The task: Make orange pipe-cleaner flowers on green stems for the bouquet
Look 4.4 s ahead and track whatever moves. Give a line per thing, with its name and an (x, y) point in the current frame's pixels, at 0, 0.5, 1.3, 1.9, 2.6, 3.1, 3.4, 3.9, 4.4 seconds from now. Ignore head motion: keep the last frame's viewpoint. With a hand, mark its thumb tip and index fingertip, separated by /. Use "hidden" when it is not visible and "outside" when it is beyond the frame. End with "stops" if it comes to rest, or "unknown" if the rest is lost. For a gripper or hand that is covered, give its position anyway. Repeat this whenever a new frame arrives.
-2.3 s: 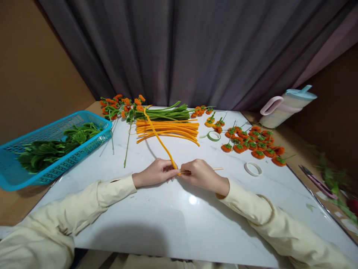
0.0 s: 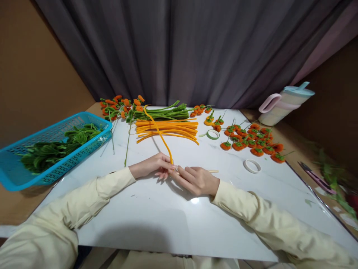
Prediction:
wooden stick: (195, 170) (195, 171) (200, 166) (203, 163) (212, 152) stops
left hand: (178, 168)/(170, 174) (181, 169)/(170, 175) (180, 159)/(178, 164) (183, 170)/(181, 175) (202, 146)/(193, 164) (200, 145)/(191, 164) (200, 146)/(193, 163) (196, 151)/(191, 164) (198, 154)/(192, 164)
right hand: (180, 178)/(172, 172) (180, 181)/(174, 175) (184, 168)/(178, 165) (185, 163)/(186, 167) (199, 153)/(199, 151) (197, 152)/(199, 150) (199, 152)/(206, 155) (200, 154)/(210, 159) (200, 154)/(208, 162)

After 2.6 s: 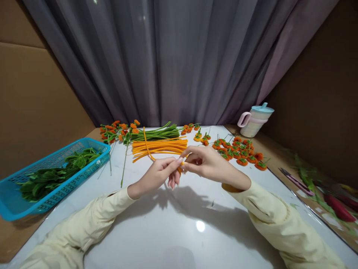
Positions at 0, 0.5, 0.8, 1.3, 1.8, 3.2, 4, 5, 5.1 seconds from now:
left hand: (183, 159)/(180, 176) (182, 159)/(178, 176) (182, 160)/(180, 175) (180, 164)/(178, 176) (182, 166)/(180, 176) (179, 161)/(181, 165) (178, 163)/(175, 170) (180, 163)/(184, 164) (180, 164)/(183, 166)
right hand: (182, 165)/(183, 164) (181, 165)/(183, 163) (182, 164)/(189, 167) (182, 166)/(191, 170) (183, 166)/(190, 172) (187, 159)/(183, 166) (183, 163)/(178, 164) (184, 161)/(185, 170) (184, 162)/(185, 171)

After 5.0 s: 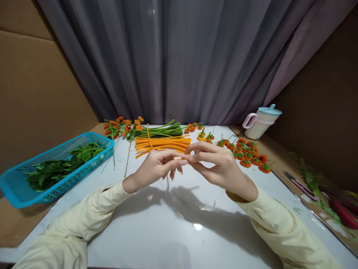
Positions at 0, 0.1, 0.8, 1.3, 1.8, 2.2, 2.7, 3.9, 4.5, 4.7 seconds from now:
left hand: (185, 161)/(188, 162) (185, 161)/(187, 163) (187, 164)/(187, 163) (183, 163)/(184, 165) (177, 166)/(188, 159) (178, 168)/(184, 164) (182, 162)/(179, 169) (182, 165)/(179, 171) (179, 166)/(177, 171) (179, 166)/(176, 171)
right hand: (190, 159)/(190, 168) (190, 159)/(190, 169) (188, 160)/(192, 171) (188, 157)/(184, 159) (188, 157)/(185, 160) (187, 158)/(186, 162) (187, 160)/(184, 163) (184, 163)/(185, 163) stops

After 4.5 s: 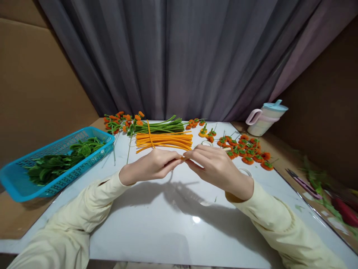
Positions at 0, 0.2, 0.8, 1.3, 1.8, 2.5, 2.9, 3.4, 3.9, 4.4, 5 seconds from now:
long orange pipe cleaner: (153, 146) (153, 146) (153, 146) (148, 135) (176, 144) (212, 141) (213, 141) (210, 146) (204, 147) (202, 144) (201, 144)
wooden stick: (202, 154) (203, 155) (195, 154) (191, 139) (191, 154) (193, 178) (191, 172) (192, 171) (199, 172) (195, 163) (194, 163)
left hand: (180, 162)/(178, 168) (181, 163)/(178, 168) (178, 157)/(176, 165) (176, 147)/(175, 151) (174, 160)/(169, 167) (175, 170)/(171, 178) (178, 169)/(174, 175) (177, 170)/(178, 173) (172, 164)/(181, 166) (181, 152)/(182, 162) (181, 155)/(174, 169)
right hand: (187, 158)/(188, 162) (187, 160)/(186, 162) (187, 157)/(181, 150) (175, 158)/(173, 152) (187, 162)/(185, 167) (186, 161)/(180, 168) (187, 162)/(181, 168) (180, 165)/(184, 173) (183, 165)/(185, 173) (187, 158)/(188, 167) (194, 156)/(182, 161)

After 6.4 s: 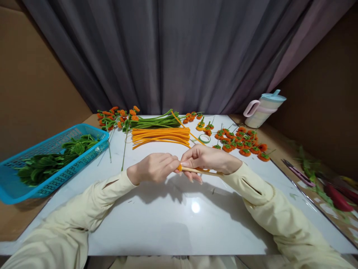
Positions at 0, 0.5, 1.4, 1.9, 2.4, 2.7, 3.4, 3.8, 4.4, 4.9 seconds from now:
long orange pipe cleaner: (199, 141) (198, 141) (201, 148) (202, 147) (200, 139) (200, 139) (195, 140) stops
wooden stick: (200, 171) (201, 170) (204, 169) (186, 144) (191, 156) (193, 162) stops
left hand: (176, 169)/(181, 168) (174, 169)/(187, 163) (174, 170)/(185, 167) (171, 143)/(170, 147) (178, 151)/(174, 160) (181, 152)/(175, 163) (180, 153)/(178, 160) (182, 159)/(178, 162) (179, 164)/(177, 168) (183, 165)/(178, 162)
right hand: (180, 166)/(185, 175) (181, 166)/(186, 174) (182, 169)/(182, 183) (174, 158)/(178, 171) (197, 157)/(195, 161) (192, 152)/(196, 159) (183, 151)/(195, 162) (183, 153)/(193, 163) (181, 157)/(189, 168) (182, 155)/(190, 165)

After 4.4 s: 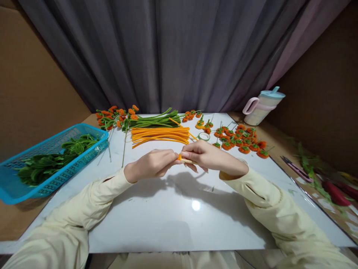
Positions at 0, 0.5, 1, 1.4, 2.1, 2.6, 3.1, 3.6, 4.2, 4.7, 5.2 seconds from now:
long orange pipe cleaner: (195, 138) (195, 139) (196, 139) (196, 139) (196, 142) (197, 137) (194, 141) (188, 161) (186, 152) (169, 131) (144, 151)
wooden stick: (194, 163) (193, 160) (193, 159) (204, 166) (204, 176) (204, 168) (205, 174) (193, 144) (180, 130) (135, 109) (67, 76)
left hand: (178, 163)/(176, 166) (182, 163)/(178, 160) (180, 148)/(174, 163) (180, 153)/(177, 162) (172, 163)/(181, 168) (173, 160)/(183, 158) (169, 162)/(187, 158) (162, 145)/(176, 143) (159, 136)/(169, 132) unknown
right hand: (180, 155)/(188, 166) (181, 153)/(189, 163) (186, 152)/(192, 159) (181, 154)/(192, 165) (185, 167)/(189, 174) (185, 159)/(188, 167) (182, 163)/(188, 170) (172, 148)/(170, 157) (173, 158)/(177, 165) (185, 142)/(186, 146) (187, 181)/(191, 176)

